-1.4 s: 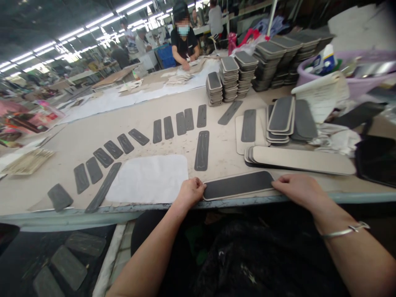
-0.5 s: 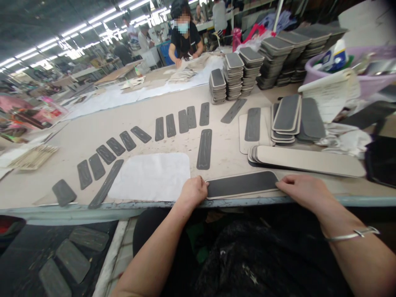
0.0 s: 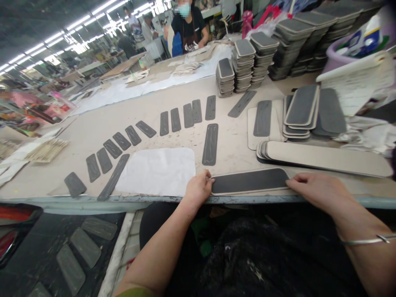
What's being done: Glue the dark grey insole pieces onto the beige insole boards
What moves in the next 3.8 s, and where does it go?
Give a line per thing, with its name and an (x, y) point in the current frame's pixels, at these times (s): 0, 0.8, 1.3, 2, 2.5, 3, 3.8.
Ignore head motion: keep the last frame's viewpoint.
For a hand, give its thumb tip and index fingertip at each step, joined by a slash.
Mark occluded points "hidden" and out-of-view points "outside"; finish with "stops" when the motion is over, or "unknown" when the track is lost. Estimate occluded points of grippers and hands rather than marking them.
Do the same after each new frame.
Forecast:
dark grey insole piece: (250, 181) (246, 181) (245, 179) (247, 178) (237, 177) (241, 176) (248, 186)
beige insole board: (250, 182) (247, 183) (245, 181) (247, 180) (237, 180) (240, 178) (249, 187)
left hand: (213, 180)/(210, 177) (213, 180)/(213, 181) (213, 180)/(213, 180) (264, 204)/(253, 179) (227, 198)/(224, 176) (227, 188)/(224, 169) (243, 189)/(236, 194)
right hand: (289, 182)/(293, 187) (296, 180)/(299, 183) (244, 205)/(240, 179) (257, 194)/(263, 171) (257, 190)/(268, 168) (271, 183)/(286, 165) (327, 164)/(308, 171)

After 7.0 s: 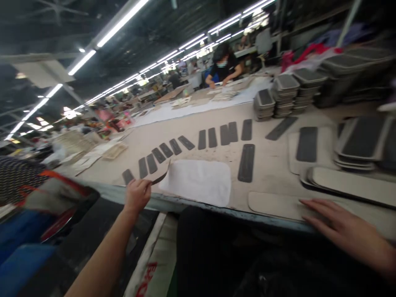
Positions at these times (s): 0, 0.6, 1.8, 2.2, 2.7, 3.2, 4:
dark grey insole piece: (158, 177) (356, 218) (309, 208) (304, 207) stops
beige insole board: (294, 208) (306, 209) (299, 212) (298, 212) (300, 210) (297, 209) (300, 210)
left hand: (152, 185)/(154, 184) (247, 195)/(246, 192) (251, 196)/(248, 191) (252, 197)/(249, 193) (251, 197)/(250, 194) (252, 196)/(249, 195) (255, 198)/(248, 189)
right hand: (310, 216)/(303, 204) (357, 199)/(327, 196) (360, 211)/(370, 218) (354, 210)/(366, 218) (349, 209)/(364, 218) (354, 210)/(364, 217) (352, 212)/(364, 218)

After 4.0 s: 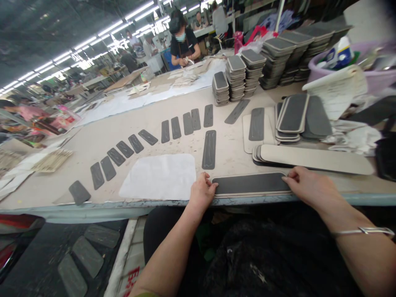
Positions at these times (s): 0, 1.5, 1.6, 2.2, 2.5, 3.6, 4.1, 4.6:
dark grey insole piece: (251, 183) hidden hidden hidden (250, 182) (239, 184) (257, 188) (254, 138)
beige insole board: (251, 186) hidden hidden hidden (251, 184) (241, 185) (260, 189) (257, 140)

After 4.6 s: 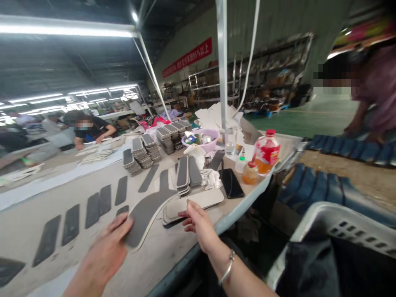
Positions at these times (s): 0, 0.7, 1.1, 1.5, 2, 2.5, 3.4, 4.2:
dark grey insole piece: (147, 213) (188, 173) stops
beige insole board: (148, 214) (188, 174) stops
dark grey insole piece: (164, 180) (164, 180) (164, 180) (164, 180) (165, 186) (161, 187) (143, 249) (166, 260)
beige insole board: (195, 204) (203, 201) (199, 204) (156, 269) (155, 266) (156, 265) (153, 271) (155, 274)
left hand: (134, 210)/(132, 207) (189, 217)/(188, 198) (183, 223)/(183, 200) outside/(144, 269) (160, 206)/(161, 206) (160, 205)/(160, 206) outside outside
right hand: (189, 205)/(184, 205) (166, 255)/(163, 247) (165, 261)/(161, 253) (166, 267)/(159, 256) (168, 267)/(163, 276) (168, 266)/(161, 278) (171, 231)/(175, 228) (190, 240)/(190, 236)

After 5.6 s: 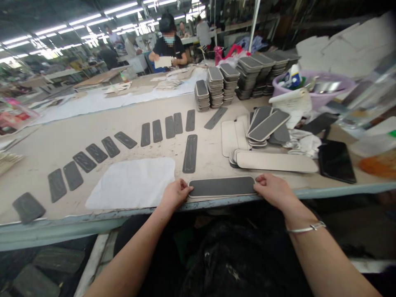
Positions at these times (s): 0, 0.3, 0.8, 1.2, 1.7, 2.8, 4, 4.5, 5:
dark grey insole piece: (222, 186) (222, 187) (225, 186) (224, 186) (219, 185) (222, 187) (231, 210) (235, 212) (236, 213)
beige insole board: (222, 188) (222, 188) (224, 188) (224, 187) (219, 187) (223, 188) (235, 211) (239, 214) (239, 214)
left hand: (192, 187)/(186, 190) (191, 187)/(187, 185) (192, 189)/(192, 189) (191, 188)/(191, 191) (185, 185)/(185, 182) (204, 196)/(202, 185) (228, 225)/(230, 221) (249, 238)/(247, 226) (248, 199)/(251, 202)
right hand: (257, 185)/(257, 182) (257, 185)/(257, 183) (264, 181)/(263, 178) (203, 207)/(204, 184) (234, 196)/(240, 177) (246, 185)/(252, 171) (265, 169)/(261, 162) (265, 174)/(256, 176) (266, 172)/(256, 183)

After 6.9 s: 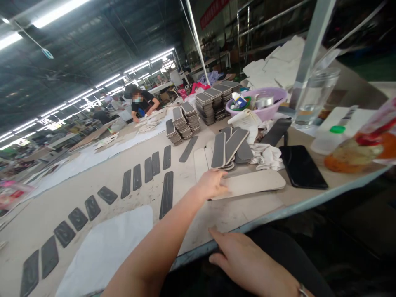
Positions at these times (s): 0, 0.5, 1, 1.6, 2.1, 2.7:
dark grey insole piece: (166, 195) (166, 195) (166, 195) (166, 195) (156, 228) (191, 226)
beige insole board: (247, 183) (253, 183) (202, 230) (201, 230) (197, 235) (197, 235)
left hand: (231, 188)/(229, 173) (233, 199)/(232, 186) (184, 260)/(188, 234) (165, 222)/(165, 224) (119, 250)/(121, 251) (143, 259)/(146, 258)
right hand: (213, 257)/(208, 233) (214, 257)/(207, 236) (205, 247)/(200, 229) (206, 246)/(201, 226) (208, 215)/(209, 205) (223, 213)/(225, 210)

